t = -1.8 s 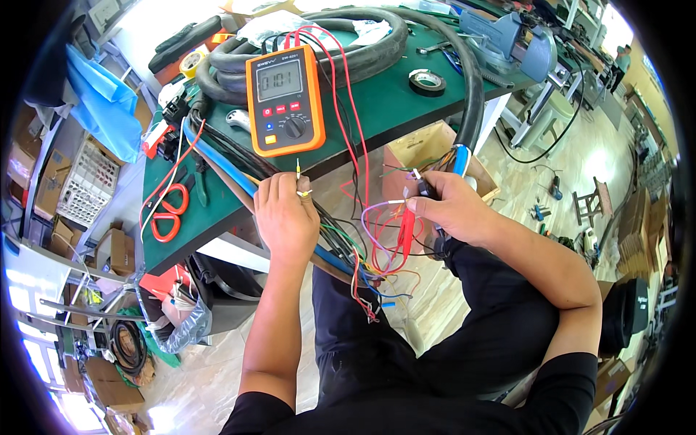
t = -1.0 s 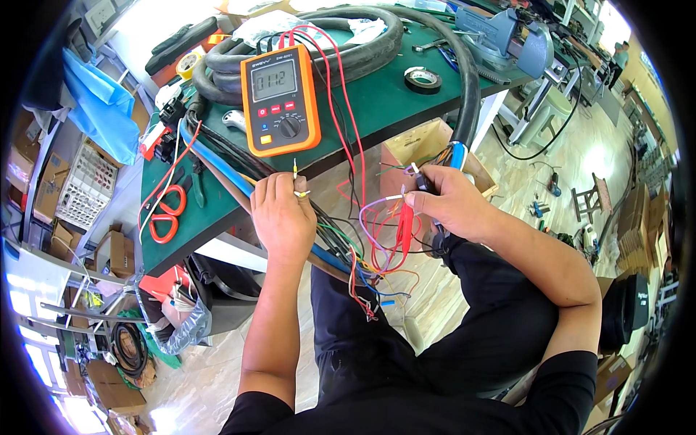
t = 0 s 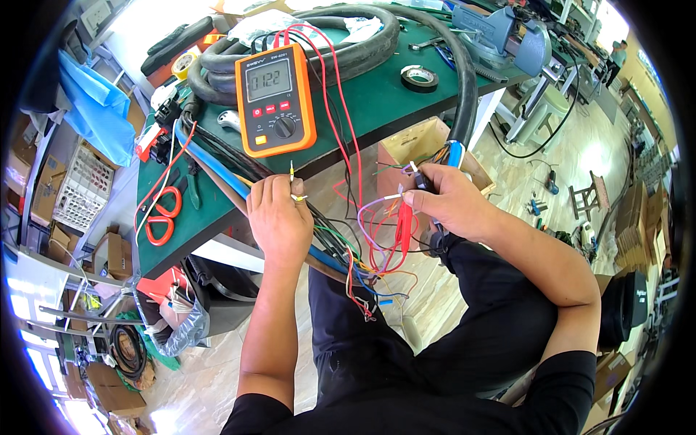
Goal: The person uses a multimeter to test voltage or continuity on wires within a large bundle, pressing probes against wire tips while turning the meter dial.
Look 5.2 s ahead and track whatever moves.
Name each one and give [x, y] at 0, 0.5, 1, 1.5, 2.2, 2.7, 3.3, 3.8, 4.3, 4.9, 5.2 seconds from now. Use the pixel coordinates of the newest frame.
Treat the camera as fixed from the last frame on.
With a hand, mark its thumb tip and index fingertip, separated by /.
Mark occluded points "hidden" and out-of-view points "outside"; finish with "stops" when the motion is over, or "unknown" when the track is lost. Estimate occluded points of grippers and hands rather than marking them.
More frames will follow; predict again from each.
left hand: [297, 186]/[290, 182] [297, 184]/[290, 180] [297, 183]/[291, 182] [296, 192]/[292, 182] [295, 200]/[291, 181] stops

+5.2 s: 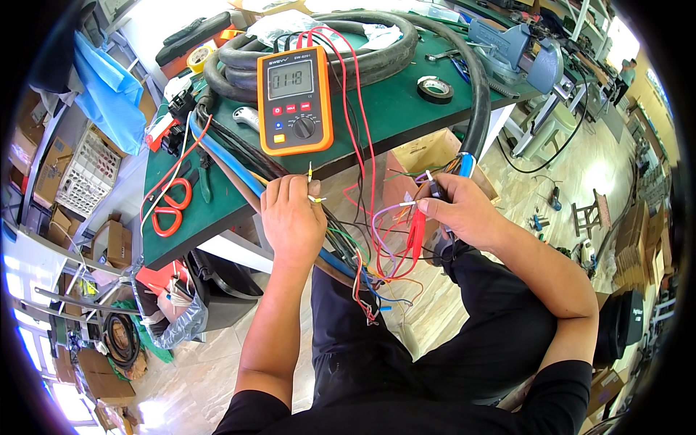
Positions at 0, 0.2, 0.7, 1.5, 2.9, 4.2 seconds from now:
red alligator test clip: [416, 227] [418, 227] [416, 229] [413, 201] [422, 214] [415, 215]
black alligator test clip: [436, 190] [438, 190] [434, 192] [433, 199] [442, 211] [438, 210]
bundle of multicolored wires: [335, 239] [336, 237] [343, 244] [383, 262] stops
left hand: [308, 199]/[306, 183] [310, 196]/[308, 183] [403, 200]/[396, 207] [388, 172]/[397, 189] [405, 188]/[417, 189] [406, 181]/[419, 187]
right hand: [421, 205]/[422, 205] [423, 205]/[424, 205] [417, 206]/[417, 204] [417, 215]/[415, 213] [429, 226]/[430, 227] [428, 234]/[438, 219]

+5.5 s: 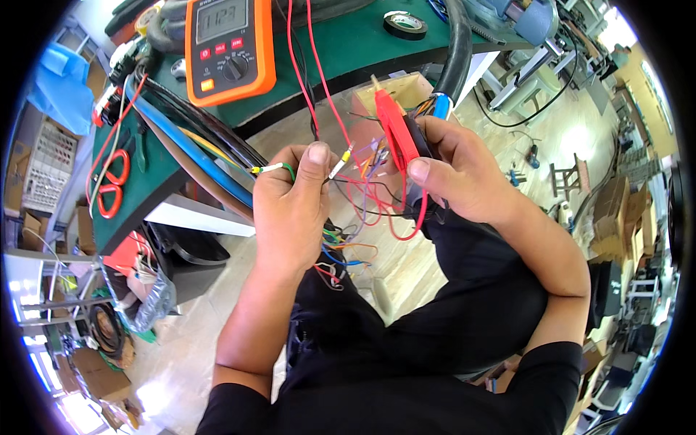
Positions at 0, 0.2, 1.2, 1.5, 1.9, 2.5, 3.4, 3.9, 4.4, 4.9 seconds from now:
red alligator test clip: [394, 125] [403, 123] [422, 119] [405, 142] [382, 170] [379, 187] [350, 230] [348, 221] stops
black alligator test clip: [415, 136] [423, 141] [441, 141] [429, 167] [411, 189] [409, 202] [442, 116] [432, 124] stops
bundle of multicolored wires: [329, 241] [263, 191] [258, 194] [247, 193] [238, 187] [322, 252] [328, 249] [326, 244] stops
left hand: [319, 144]/[328, 164] [357, 156]/[347, 169] [358, 179]/[350, 184] [333, 164]/[329, 177] [314, 159]/[313, 172] [312, 175]/[324, 173] [307, 209]/[328, 202] [289, 199]/[312, 189] stops
right hand: [407, 167]/[395, 155] [399, 177]/[392, 150] [409, 169]/[394, 145] [407, 190]/[388, 165] [396, 218]/[378, 193] [396, 227]/[379, 198] [421, 133]/[417, 134] [414, 143]/[409, 141] stops

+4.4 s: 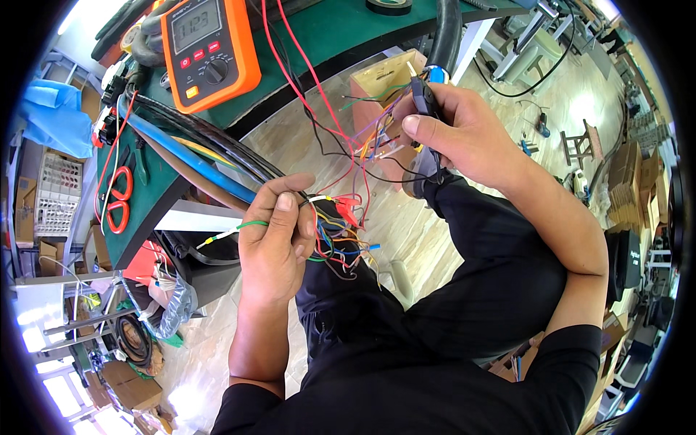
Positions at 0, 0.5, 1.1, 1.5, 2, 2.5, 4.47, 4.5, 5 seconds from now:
red alligator test clip: [346, 209] [347, 210] [347, 209] [345, 208] [375, 225] [387, 238] [365, 152] [368, 150] [372, 169]
black alligator test clip: [423, 99] [424, 101] [425, 100] [423, 99] [431, 89] [435, 88] [401, 137] [400, 139] [402, 133]
bundle of multicolored wires: [327, 235] [327, 234] [327, 235] [326, 236] [295, 211] [307, 214] [295, 200] [295, 200] [302, 198]
left hand: [283, 191]/[308, 179] [287, 191]/[310, 181] [289, 192]/[311, 182] [289, 190]/[309, 180] [354, 207]/[373, 204] [371, 224]/[382, 215] [360, 131]/[364, 122] [360, 132]/[365, 122] [371, 125]/[375, 106]
right hand: [406, 123]/[402, 121] [406, 123]/[403, 121] [406, 123]/[402, 121] [407, 122]/[402, 122] [419, 94]/[403, 110] [426, 91]/[403, 107] [407, 156]/[400, 134] [407, 156]/[399, 135] [405, 153]/[407, 134]

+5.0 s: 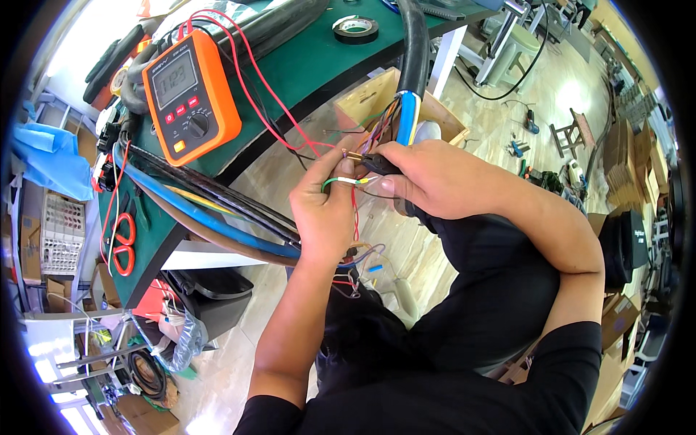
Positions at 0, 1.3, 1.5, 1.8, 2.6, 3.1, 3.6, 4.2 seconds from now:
red alligator test clip: [355, 202] [355, 204] [355, 204] [343, 209] [312, 222] [271, 198] [268, 199] [272, 203]
bundle of multicolored wires: [291, 237] [287, 239] [287, 239] [288, 242] [311, 257] [287, 247] [282, 246] [284, 241]
left hand: [348, 160]/[350, 141] [357, 168]/[359, 149] [358, 168]/[359, 149] [355, 167]/[352, 148] [275, 178]/[288, 169] [225, 167]/[200, 148] [217, 168]/[186, 143] [227, 177]/[225, 153]
right hand: [384, 184]/[385, 164] [385, 188]/[393, 172] [386, 187]/[393, 170] [385, 187]/[389, 173] [382, 181]/[376, 165] [382, 183]/[372, 164] [381, 185]/[369, 168] [371, 172]/[360, 147]

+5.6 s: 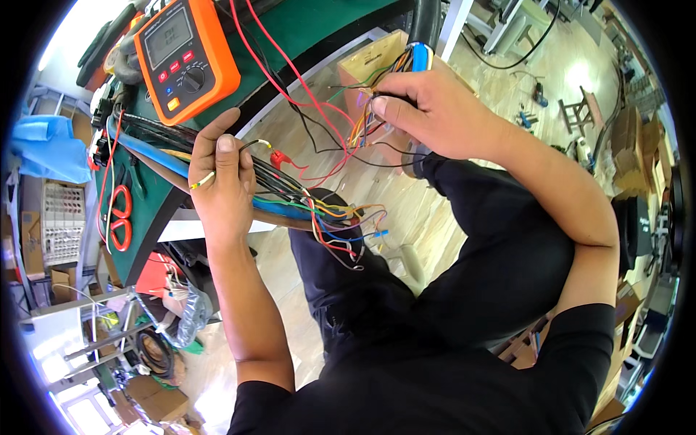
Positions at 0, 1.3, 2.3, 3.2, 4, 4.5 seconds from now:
black alligator test clip: [394, 100] [403, 90] [400, 103] [461, 93] [475, 89] [427, 78]
left hand: [224, 132]/[233, 115] [227, 133]/[240, 116] [226, 134]/[240, 115] [238, 131]/[253, 116] stops
right hand: [378, 106]/[388, 114] [389, 90]/[396, 109] [387, 111]/[385, 111] [456, 119]/[451, 90] [467, 116]/[481, 90] [428, 85]/[410, 71]

